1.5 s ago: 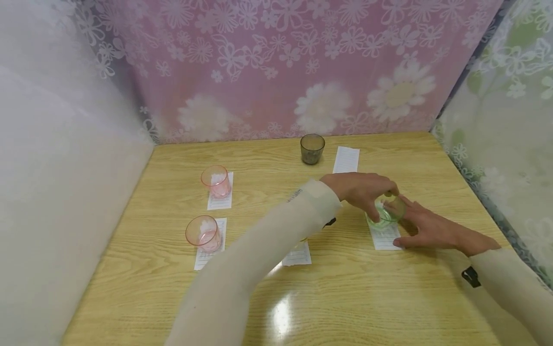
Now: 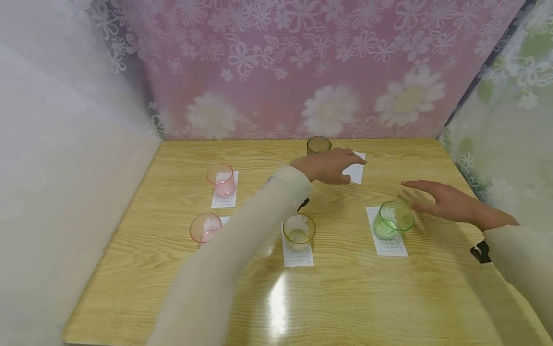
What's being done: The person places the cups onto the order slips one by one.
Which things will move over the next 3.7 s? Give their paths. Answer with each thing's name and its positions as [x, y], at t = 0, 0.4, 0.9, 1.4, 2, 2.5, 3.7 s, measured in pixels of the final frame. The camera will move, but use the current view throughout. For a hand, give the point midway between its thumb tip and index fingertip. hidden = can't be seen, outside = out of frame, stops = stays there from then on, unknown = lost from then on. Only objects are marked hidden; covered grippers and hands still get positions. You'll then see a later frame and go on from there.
dark gray translucent cup: [319, 147] [319, 147] [319, 147] [319, 147] [319, 147] [321, 149] [332, 149]
white paper order slip: [355, 168] [355, 168] [355, 168] [355, 168] [353, 165] [353, 165] [343, 171]
left hand: [364, 171] [338, 152] [324, 146] [323, 142] [324, 146] [324, 146] [336, 147]
right hand: [410, 195] [395, 168] [379, 149] [368, 153] [361, 162] [360, 167] [347, 171]

